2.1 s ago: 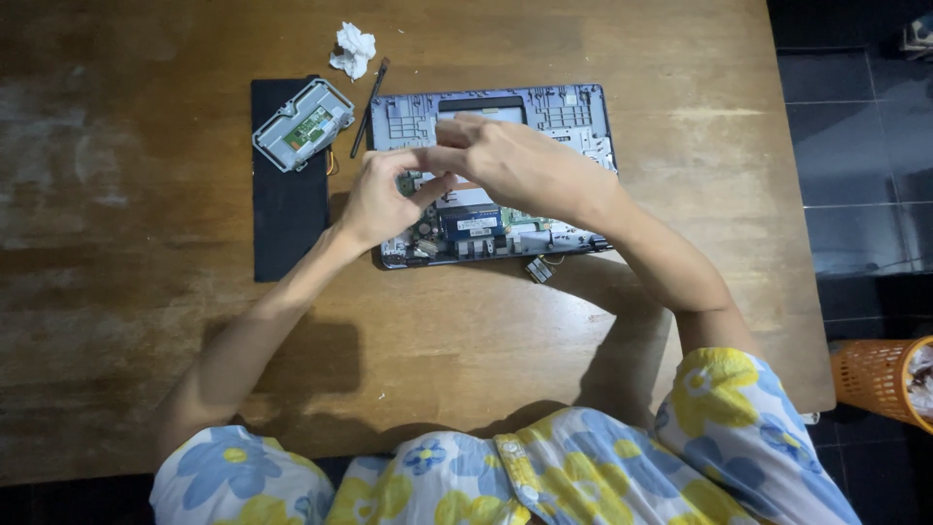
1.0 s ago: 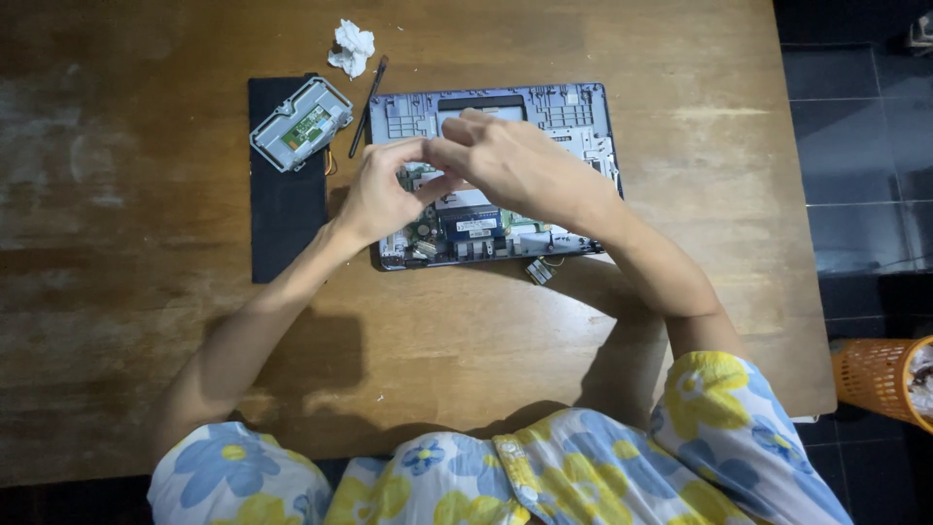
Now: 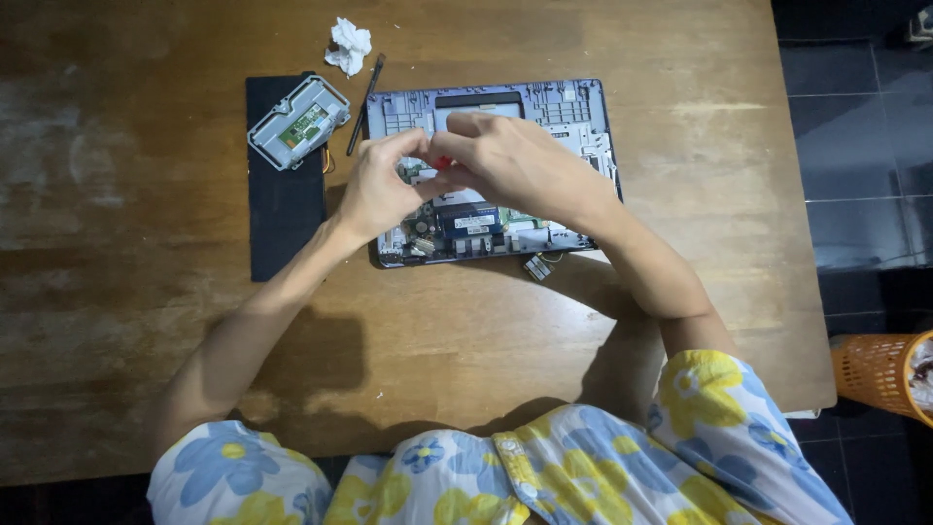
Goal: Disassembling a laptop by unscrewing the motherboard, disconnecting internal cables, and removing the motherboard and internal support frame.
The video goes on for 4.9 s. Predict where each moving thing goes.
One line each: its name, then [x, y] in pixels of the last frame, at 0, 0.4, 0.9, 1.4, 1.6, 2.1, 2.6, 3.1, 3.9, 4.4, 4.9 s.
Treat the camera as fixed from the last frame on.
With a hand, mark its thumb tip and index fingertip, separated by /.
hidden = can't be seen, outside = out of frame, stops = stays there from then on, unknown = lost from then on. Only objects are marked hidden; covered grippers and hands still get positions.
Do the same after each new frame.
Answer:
red-handled screwdriver: [442, 163] [447, 165] [452, 167] [459, 137] [461, 131] [469, 127] [463, 134] [479, 106] [496, 155] [504, 149] [537, 124]
metal heatsink with copper pipe: [464, 194] [464, 194] [464, 194] [464, 194] [464, 194] [464, 194] [464, 194] [464, 194] [467, 184] [466, 181] [363, 155]
left hand: [459, 181]/[439, 169] [467, 187]/[444, 170] [464, 177]/[454, 167] [424, 162]/[440, 139] [442, 173]/[444, 147] [438, 158]/[435, 138] [453, 155]/[449, 119] [421, 154]/[423, 126] [434, 203]/[431, 168] [429, 189]/[433, 170] [311, 174]/[309, 152]
right hand: [440, 175]/[444, 169] [440, 176]/[444, 171] [455, 163]/[453, 164] [471, 118]/[469, 125] [470, 111]/[472, 115] [481, 104]/[481, 109] [468, 115]/[467, 114] [501, 99]/[508, 84] [491, 177]/[490, 162] [487, 174]/[489, 166] [508, 133]/[501, 101]

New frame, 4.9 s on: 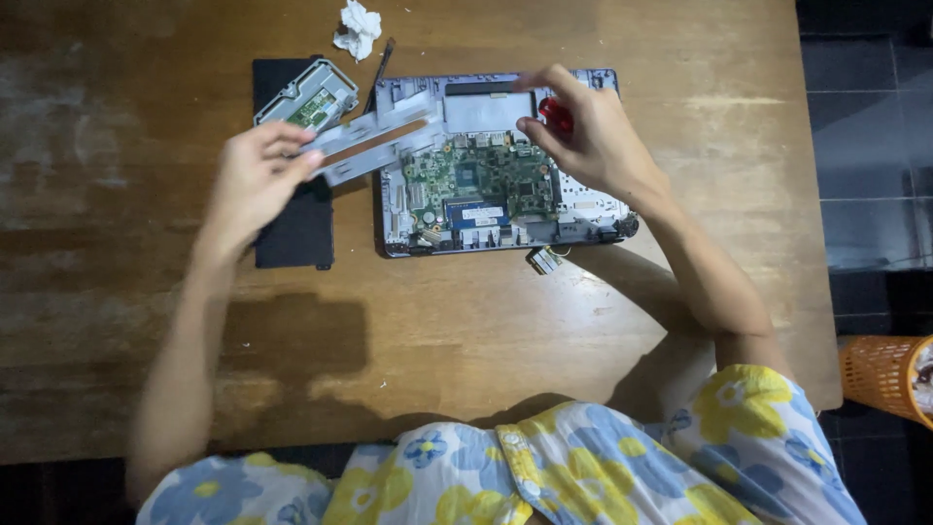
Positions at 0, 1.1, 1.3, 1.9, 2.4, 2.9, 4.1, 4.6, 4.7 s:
red-handled screwdriver: [553, 114] [521, 192] [519, 190] [516, 189] [516, 196] hidden [495, 169] [378, 196] [367, 184]
metal heatsink with copper pipe: [373, 141] [299, 185] stops
blue RAM module: [477, 213] [477, 213] [477, 213] [477, 213] [478, 214] [479, 214] [294, 227] [278, 228] [278, 228]
left hand: [320, 159]/[317, 137] [412, 202]/[420, 198] [436, 215]/[444, 207] [445, 224]/[441, 224] [439, 226]/[448, 204] [461, 220]/[458, 217] [261, 241]/[270, 240] [364, 193]/[394, 189] [365, 187]/[389, 189]
right hand: [522, 122]/[516, 89] [517, 217]/[516, 195] [515, 218]/[515, 194] [517, 219]/[515, 195] [519, 224]/[508, 203] [505, 234]/[510, 226] [511, 178]/[492, 169] [387, 246]/[378, 244] [380, 242]/[366, 245]

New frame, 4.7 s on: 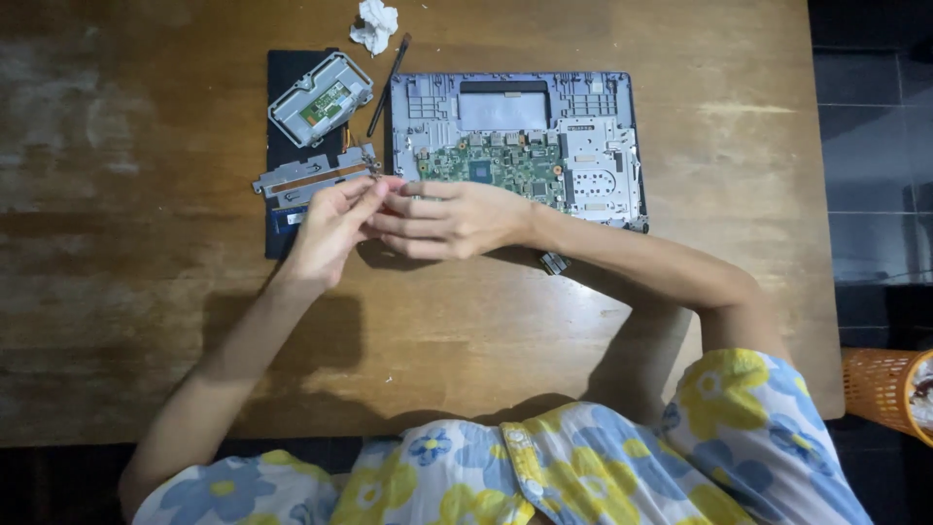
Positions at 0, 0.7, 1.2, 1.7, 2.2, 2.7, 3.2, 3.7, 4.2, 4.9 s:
red-handled screwdriver: [382, 179] [318, 186] [342, 190] [358, 200] hidden hidden hidden [388, 220] stops
touchpad in gray bracket: [321, 98] [321, 98] [316, 101] [311, 104] [305, 93] [307, 84] [318, 83] stops
thin black stick tool: [388, 85] [388, 85] [388, 85] [400, 70] [411, 58] [417, 62] [410, 9] [539, 102] [563, 51] [581, 100]
green motherboard: [487, 166] [487, 166] [487, 166] [487, 166] [487, 166] [488, 180] [489, 178] [490, 174] [374, 136] [286, 165]
left hand: [377, 182]/[401, 185] [331, 182]/[316, 190] [351, 177]/[338, 197] [375, 198]/[346, 188] [440, 205]/[431, 163] [458, 236]/[460, 150] [459, 236]/[469, 154] [464, 173]/[446, 97] [310, 136]/[308, 111] [225, 165]/[212, 163]
right hand: [392, 238]/[378, 240] [358, 117]/[382, 126] [363, 145]/[387, 136] [359, 86]/[385, 88] [359, 91]/[384, 102] [346, 101]/[341, 99] [421, 44]/[414, 30] [525, 146]/[535, 145] [534, 80]/[549, 93] [557, 125]/[564, 127]

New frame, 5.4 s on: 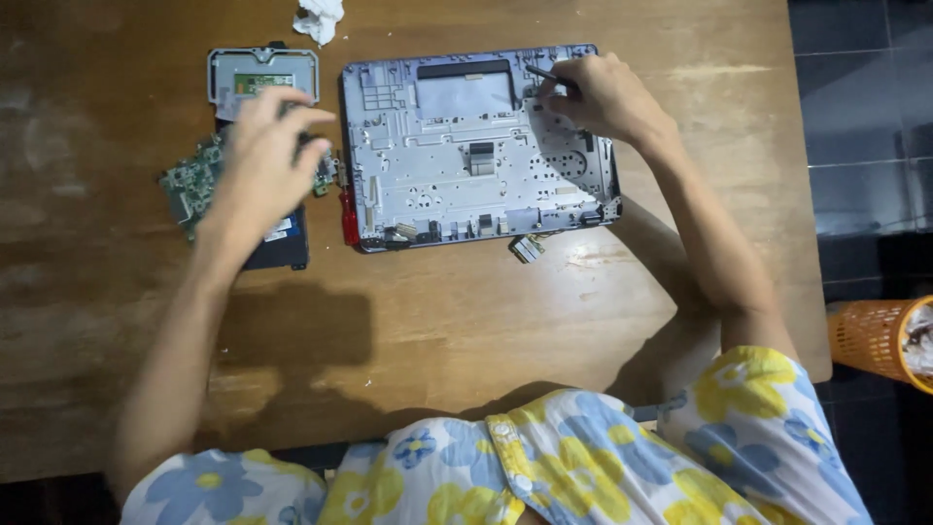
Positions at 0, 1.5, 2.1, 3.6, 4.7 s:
thin black stick tool: [551, 77] [565, 62] [567, 47] [608, 49] [617, 70]
perforated metal support frame: [483, 168] [485, 167] [479, 159] [479, 156] [304, 104]
left hand: [325, 145]/[328, 120] [381, 137]/[370, 120] [373, 137]/[363, 118] [387, 192]/[372, 143] [196, 165]/[205, 151]
right hand: [553, 99]/[546, 95] [558, 124]/[576, 97] [555, 109]/[571, 91] [575, 87]/[588, 92] [604, 34]/[578, 67]

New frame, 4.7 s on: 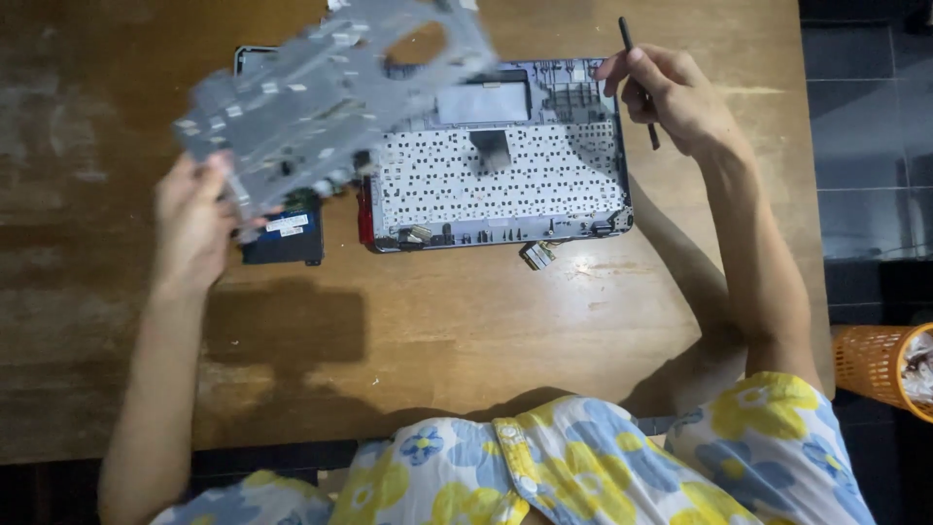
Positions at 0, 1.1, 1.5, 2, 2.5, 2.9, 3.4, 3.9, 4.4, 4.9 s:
thin black stick tool: [639, 83] [484, 83] [405, 66] [393, 67] [392, 74] [400, 72] [402, 92] [400, 95] [397, 113] [393, 124]
perforated metal support frame: [332, 102] [232, 160] stops
left hand: [223, 157]/[231, 144] [209, 216]/[193, 269] [343, 100]/[358, 62] [345, 110]/[335, 71] [352, 127]/[337, 73] [521, 245]/[514, 205] [518, 251]/[533, 211] [521, 257]/[534, 211] [516, 251]/[535, 209] [515, 247]/[529, 208]
right hand: [628, 48]/[599, 79] [495, 68]/[485, 75] [408, 59]/[406, 63] [392, 56]/[394, 64] [390, 62]/[392, 72] [390, 71]/[399, 73] [397, 91]/[398, 99] [395, 94]/[396, 105] [388, 111]/[390, 120] [385, 125]/[387, 129]

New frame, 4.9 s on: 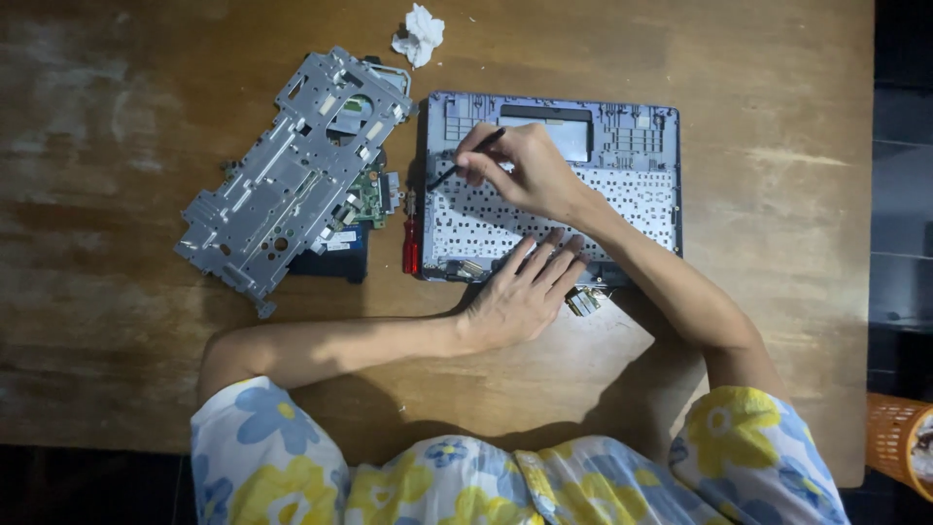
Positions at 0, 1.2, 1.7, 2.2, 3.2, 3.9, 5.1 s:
thin black stick tool: [465, 160] [463, 193] [459, 206] stops
right hand: [457, 161]/[457, 164] [459, 194]/[460, 201] [453, 218]/[456, 224] [446, 215]/[450, 221] [448, 217]/[454, 224] [450, 210]/[453, 219] [470, 216]/[475, 226]

